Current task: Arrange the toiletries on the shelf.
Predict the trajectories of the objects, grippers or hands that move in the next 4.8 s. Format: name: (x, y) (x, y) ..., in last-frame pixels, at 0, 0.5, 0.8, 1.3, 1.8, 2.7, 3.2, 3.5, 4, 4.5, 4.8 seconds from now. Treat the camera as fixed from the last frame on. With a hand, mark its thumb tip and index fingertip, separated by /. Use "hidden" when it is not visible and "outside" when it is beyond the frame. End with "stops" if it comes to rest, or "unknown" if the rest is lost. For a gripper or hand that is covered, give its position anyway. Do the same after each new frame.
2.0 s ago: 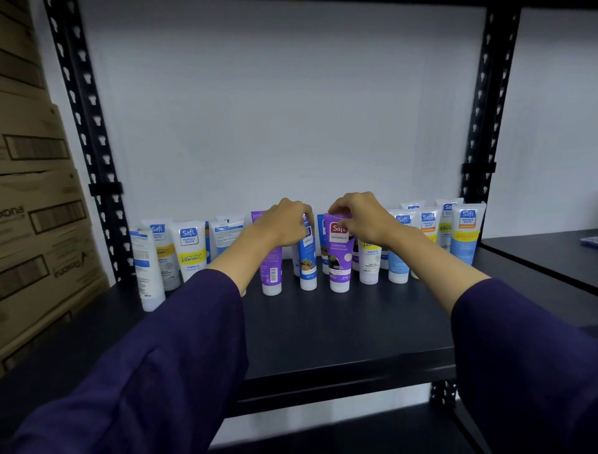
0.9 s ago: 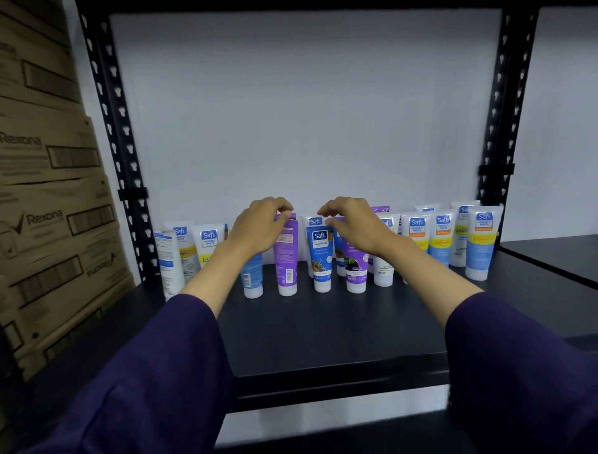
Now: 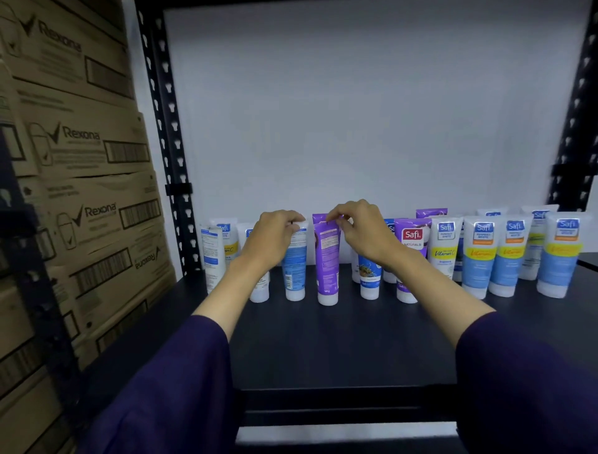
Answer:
white and yellow Safi tube: (214, 259) (214, 259) (214, 259) (214, 259) (214, 259) (207, 264) (211, 265) (211, 265) (210, 263) (197, 270) (182, 286)
white and yellow Safi tube: (257, 276) (257, 276) (257, 276) (257, 276) (257, 276) (257, 276) (239, 262) (246, 262) (242, 262) (240, 269) (227, 291)
left hand: (294, 223)/(301, 215) (307, 222)/(309, 227) (287, 234)/(306, 216) (291, 230)/(302, 220) (284, 219)/(294, 205) (222, 245)/(218, 223) (226, 272)/(212, 253) (219, 282)/(207, 258) (222, 288)/(209, 267) (208, 298)/(204, 278) (194, 316)/(191, 288)
right hand: (333, 219)/(328, 217) (316, 228)/(324, 231) (328, 231)/(325, 209) (330, 229)/(327, 213) (321, 218)/(314, 207) (251, 238)/(241, 219) (250, 263)/(261, 241) (249, 285)/(261, 272) (242, 293)/(259, 275) (237, 296)/(251, 275) (225, 320)/(240, 294)

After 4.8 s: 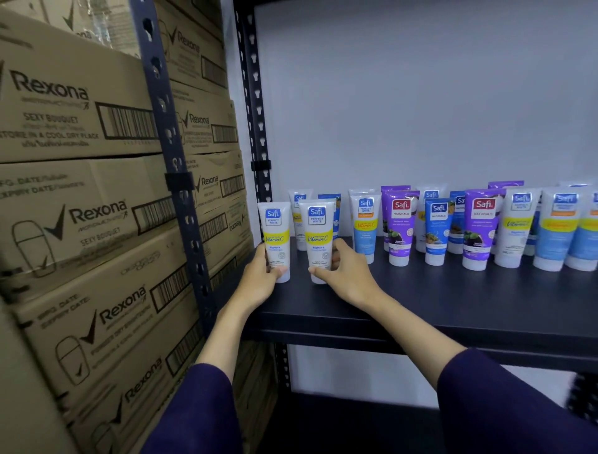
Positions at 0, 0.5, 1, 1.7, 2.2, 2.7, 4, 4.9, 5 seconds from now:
light blue and yellow Safi tube: (364, 227) (364, 227) (364, 227) (364, 227) (364, 227) (366, 224) (367, 241) (361, 242) (360, 241)
purple Safi Naturals tube: (401, 227) (401, 227) (401, 227) (401, 227) (401, 227) (399, 226) (421, 239) (440, 241) (441, 241)
left hand: (283, 266)/(279, 245) (290, 275)/(281, 252) (291, 275)/(280, 254) (288, 263)/(280, 254) (380, 253)/(366, 234) (377, 245)/(352, 202) (381, 274)/(351, 218) (369, 273)/(340, 221) (369, 272)/(340, 222)
right hand: (310, 268)/(321, 250) (312, 280)/(316, 257) (315, 278)/(319, 256) (347, 266)/(348, 252) (411, 249)/(415, 235) (389, 242)/(412, 196) (407, 261)/(447, 212) (424, 263)/(463, 214) (425, 263)/(464, 215)

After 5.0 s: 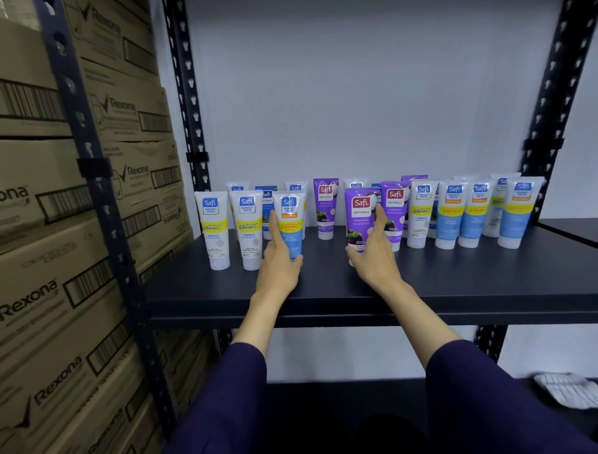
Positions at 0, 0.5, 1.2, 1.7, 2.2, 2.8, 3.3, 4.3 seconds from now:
purple Safi Naturals tube: (360, 226) (358, 226) (360, 226) (356, 226) (360, 226) (360, 227) (376, 214) (376, 214)
left hand: (300, 256)/(271, 210) (300, 256)/(270, 212) (299, 256)/(271, 214) (299, 256)/(272, 215) (298, 257)/(271, 214) (300, 257)/(271, 215) (300, 243)/(283, 224) (378, 170)/(376, 169)
right hand: (347, 246)/(377, 203) (345, 245)/(375, 204) (346, 246)/(377, 203) (343, 247)/(374, 204) (346, 247)/(376, 205) (344, 244)/(377, 203) (358, 227)/(377, 206) (401, 174)/(400, 163)

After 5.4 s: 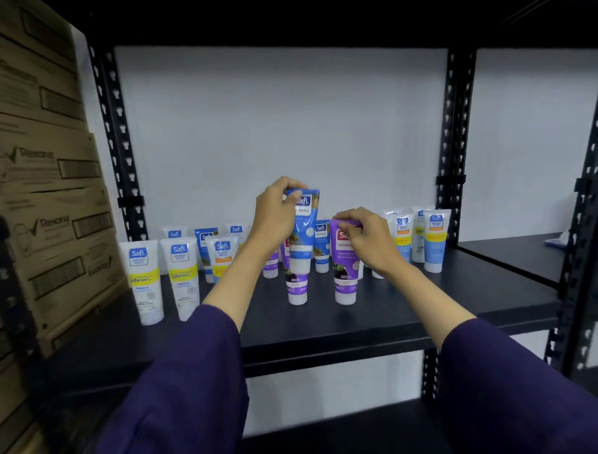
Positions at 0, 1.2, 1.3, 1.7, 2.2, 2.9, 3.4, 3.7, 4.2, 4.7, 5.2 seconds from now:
small blue Safi Naturals tube: (303, 229) (297, 281) (297, 281) (297, 281) (296, 281) (370, 264) (376, 271) (363, 266) (363, 265) (363, 264) (367, 259)
purple Safi Naturals tube: (345, 262) (330, 264) stops
left hand: (296, 188)/(301, 186) (293, 293)/(288, 272) (294, 293)/(291, 273) (292, 294)/(292, 277) (292, 301)/(290, 280) (334, 301)/(332, 298) (341, 305)/(336, 300) (343, 305)/(335, 298) (341, 306)/(335, 296) (340, 307)/(334, 296) (361, 266)/(360, 257)
right hand: (342, 221)/(338, 214) (324, 286)/(330, 266) (324, 285)/(328, 266) (325, 285)/(332, 265) (313, 284)/(318, 270) (365, 273)/(368, 260) (363, 285)/(380, 266) (355, 283)/(367, 266) (356, 287)/(366, 268) (356, 288)/(365, 271) (379, 260)/(387, 250)

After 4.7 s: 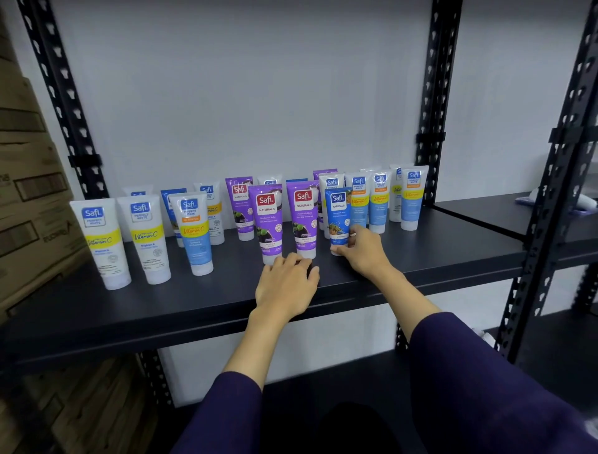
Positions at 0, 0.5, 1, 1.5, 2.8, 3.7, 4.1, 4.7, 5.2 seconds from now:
white and yellow Safi tube: (331, 183) (331, 183) (331, 183) (343, 159) (386, 209) (291, 220) (159, 237) (160, 241) (156, 243)
light blue and yellow Safi tube: (360, 201) (360, 201) (360, 201) (360, 198) (386, 217) (322, 218) (224, 237) (228, 231) (230, 229)
left hand: (314, 264)/(309, 254) (336, 221)/(335, 213) (338, 156)/(340, 150) (332, 188)/(331, 177) (336, 190)/(348, 179) (289, 234)/(274, 219) (185, 251)/(168, 231) (201, 263)/(180, 242) (202, 264)/(180, 245)
right hand: (332, 246)/(342, 229) (355, 216)/(363, 206) (361, 169)/(362, 156) (357, 174)/(355, 175) (376, 218)/(388, 205) (314, 231)/(322, 210) (220, 251)/(223, 227) (220, 256)/(240, 233) (223, 252)/(245, 240)

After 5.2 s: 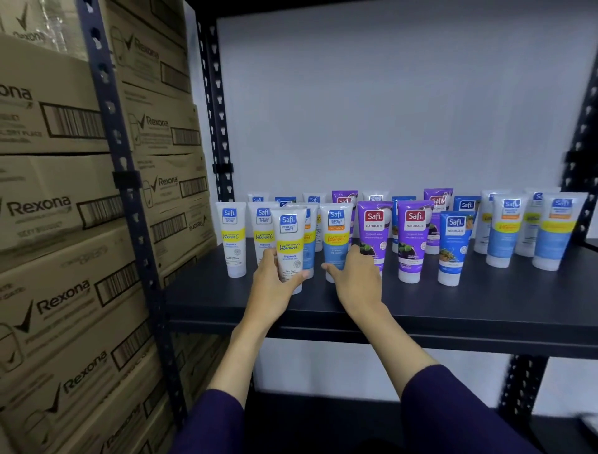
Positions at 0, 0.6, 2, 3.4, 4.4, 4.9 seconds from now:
white and yellow Safi tube: (290, 249) (253, 250) (217, 246) hidden hidden (231, 250)
light blue and yellow Safi tube: (505, 229) (505, 229) (505, 229) (505, 229) (518, 224) (425, 223)
light blue and yellow Safi tube: (555, 230) (555, 230) (555, 230) (555, 230) (575, 229) (510, 203)
left hand: (309, 270)/(292, 249) (269, 274)/(250, 249) (236, 269)/(211, 252) (551, 233)/(527, 205) (532, 244)/(500, 215) (443, 245)/(406, 208)
right hand: (326, 261)/(347, 253) (282, 286)/(293, 283) (275, 294)/(286, 306) (584, 244)/outside (545, 250)/(566, 242) (479, 226)/(491, 217)

